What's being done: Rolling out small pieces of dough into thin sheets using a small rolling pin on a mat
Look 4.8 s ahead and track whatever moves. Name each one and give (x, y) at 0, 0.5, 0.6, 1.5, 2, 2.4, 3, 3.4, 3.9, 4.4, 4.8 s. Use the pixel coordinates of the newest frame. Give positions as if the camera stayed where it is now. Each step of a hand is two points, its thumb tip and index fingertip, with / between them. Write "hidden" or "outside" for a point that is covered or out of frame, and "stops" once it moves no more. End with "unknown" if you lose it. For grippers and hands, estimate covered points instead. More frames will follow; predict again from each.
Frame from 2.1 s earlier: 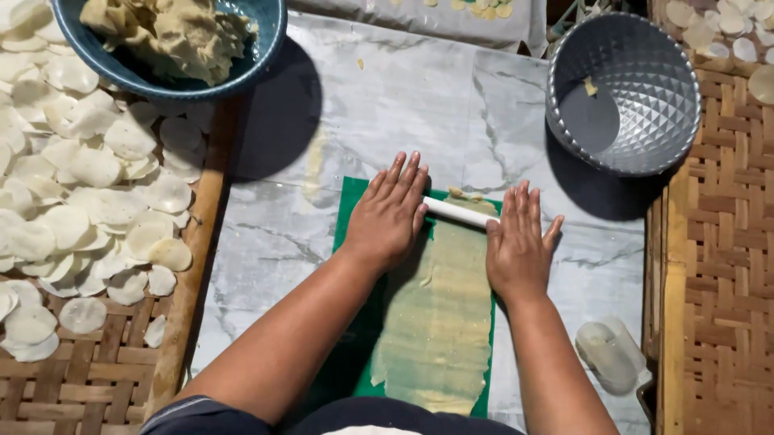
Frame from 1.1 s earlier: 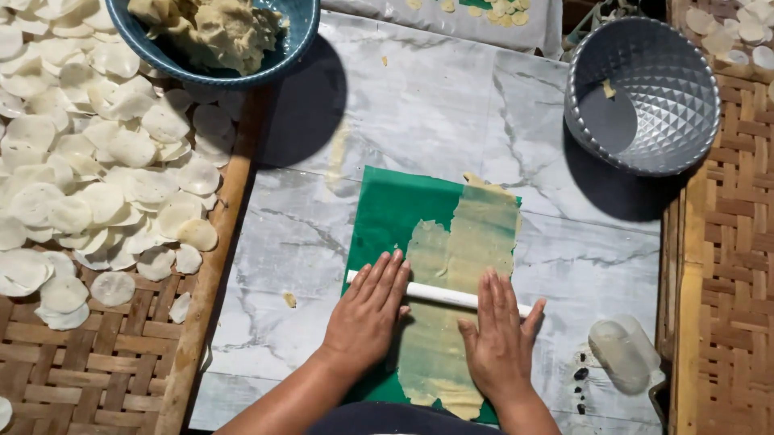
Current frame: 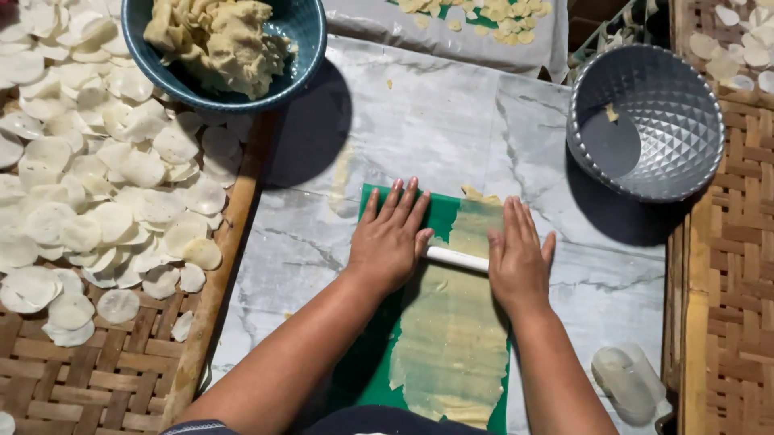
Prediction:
white rolling pin: (450, 256) (448, 280) (452, 282) (445, 277) (446, 278) (447, 288) (446, 230) (440, 241) (449, 215) (441, 253) (453, 225)
small ragged dough scrap: (479, 195) (478, 196) (487, 198) (488, 179) (460, 248) (443, 240) (445, 244) hidden hidden hidden hidden
left hand: (432, 234)/(427, 195) (423, 277)/(430, 261) (422, 277)/(428, 262) (418, 276)/(427, 260) (416, 271)/(425, 263) (414, 279)/(425, 270) (421, 213)/(419, 177) (416, 241)/(412, 196) (429, 181)/(425, 161) (415, 259)/(411, 222) (428, 183)/(423, 147)
right hand: (490, 231)/(506, 200) (482, 211)/(488, 194) (480, 209)/(481, 193) (484, 185)/(494, 172) (474, 252)/(469, 245) (445, 240)/(447, 237) (478, 214)/(489, 177) (469, 248)/(495, 212) (477, 195)/(493, 187) (471, 270)/(495, 235) (481, 198)/(498, 166)

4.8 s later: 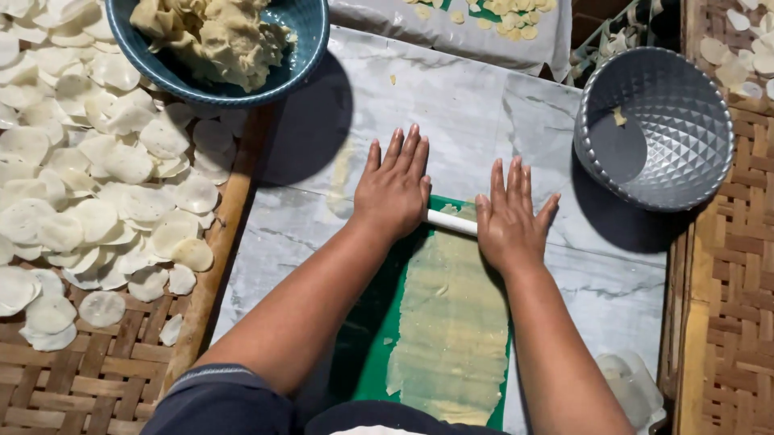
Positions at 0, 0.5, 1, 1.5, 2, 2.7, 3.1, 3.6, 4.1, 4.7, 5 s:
white rolling pin: (451, 222) (438, 237) (429, 335) (426, 378) (435, 389) (438, 381) (440, 368) (425, 354) (424, 373) (412, 407) (411, 393)
left hand: (428, 178)/(423, 141) (419, 230)/(408, 209) (412, 331)/(410, 326) (418, 377)/(418, 338) (417, 362)/(422, 312) (417, 363)/(417, 312) (426, 345)/(413, 294) (408, 361)/(391, 316) (410, 394)/(395, 339) (379, 388)/(363, 341) (380, 372)/(357, 325)
right hand: (481, 196)/(499, 163) (475, 245)/(481, 235) (469, 356)/(473, 341) (466, 379)/(487, 384) (497, 375)/(511, 344) (496, 365)/(511, 332) (499, 337)/(507, 319) (452, 359)/(479, 326) (460, 381)/(482, 347) (470, 398)/(486, 363) (469, 377)/(487, 343)

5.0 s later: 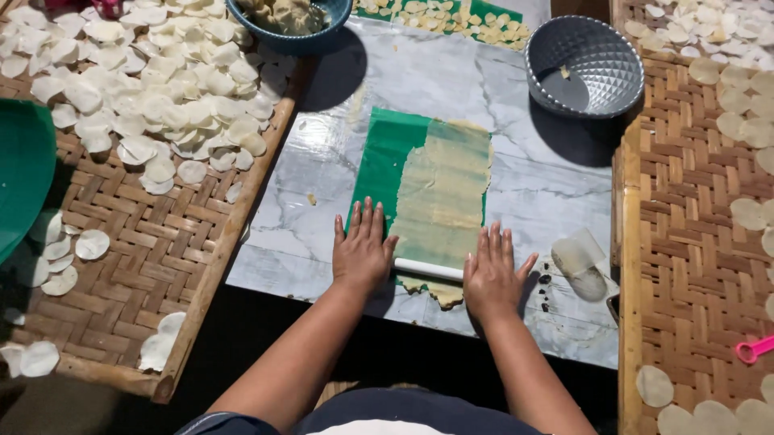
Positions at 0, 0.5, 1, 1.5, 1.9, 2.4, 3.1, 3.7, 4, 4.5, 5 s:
white rolling pin: (423, 268) (424, 270) (425, 264) (429, 252) (416, 219) (391, 209) (391, 262) (383, 273) (392, 247) (398, 244) (386, 266)
small yellow dough piece: (446, 300) (446, 300) (446, 300) (438, 316) (428, 273) (387, 250) (390, 234) stops
left hand: (396, 237)/(379, 207) (400, 250)/(383, 214) (394, 236)/(371, 206) (397, 236)/(375, 206) (379, 252)/(373, 238) (355, 242)/(347, 230) (363, 247)/(361, 223) (341, 280)/(350, 260) (352, 240)/(359, 233) (377, 205)/(363, 181) (358, 256)/(349, 221)
right hand: (471, 259)/(484, 230) (472, 266)/(486, 240) (455, 284)/(467, 266) (450, 322)/(444, 316) (432, 287)/(431, 264) (392, 261)/(391, 258) (431, 255)/(436, 220) (429, 291)/(423, 268) (428, 270)/(421, 251) (420, 221)/(431, 203) (416, 273)/(431, 241)

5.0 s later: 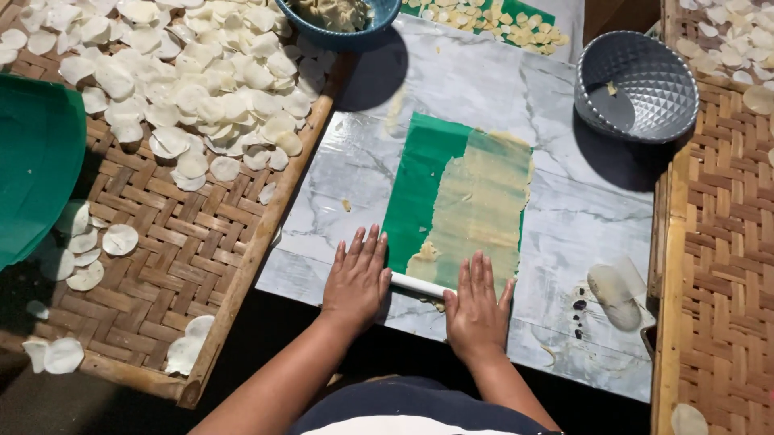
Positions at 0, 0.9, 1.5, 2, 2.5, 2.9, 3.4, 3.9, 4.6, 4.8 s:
white rolling pin: (417, 284) (427, 260) (432, 233) (429, 237) (423, 252) (431, 231) (432, 210) (429, 251) (429, 304) (448, 269)
left hand: (388, 272)/(382, 234) (407, 220)/(390, 187) (409, 189)/(396, 161) (409, 195)/(398, 167) (398, 238)/(394, 202) (415, 197)/(413, 169) (415, 151)/(403, 119) (394, 238)/(385, 210) (387, 301)/(386, 282) (393, 259)/(399, 248)
right hand: (447, 293)/(465, 261) (457, 263)/(474, 232) (466, 214)/(477, 185) (460, 218)/(476, 194) (450, 265)/(459, 242) (449, 239)/(464, 208) (460, 188)/(476, 166) (470, 263)/(478, 246) (478, 331)/(478, 305) (500, 294)/(501, 270)

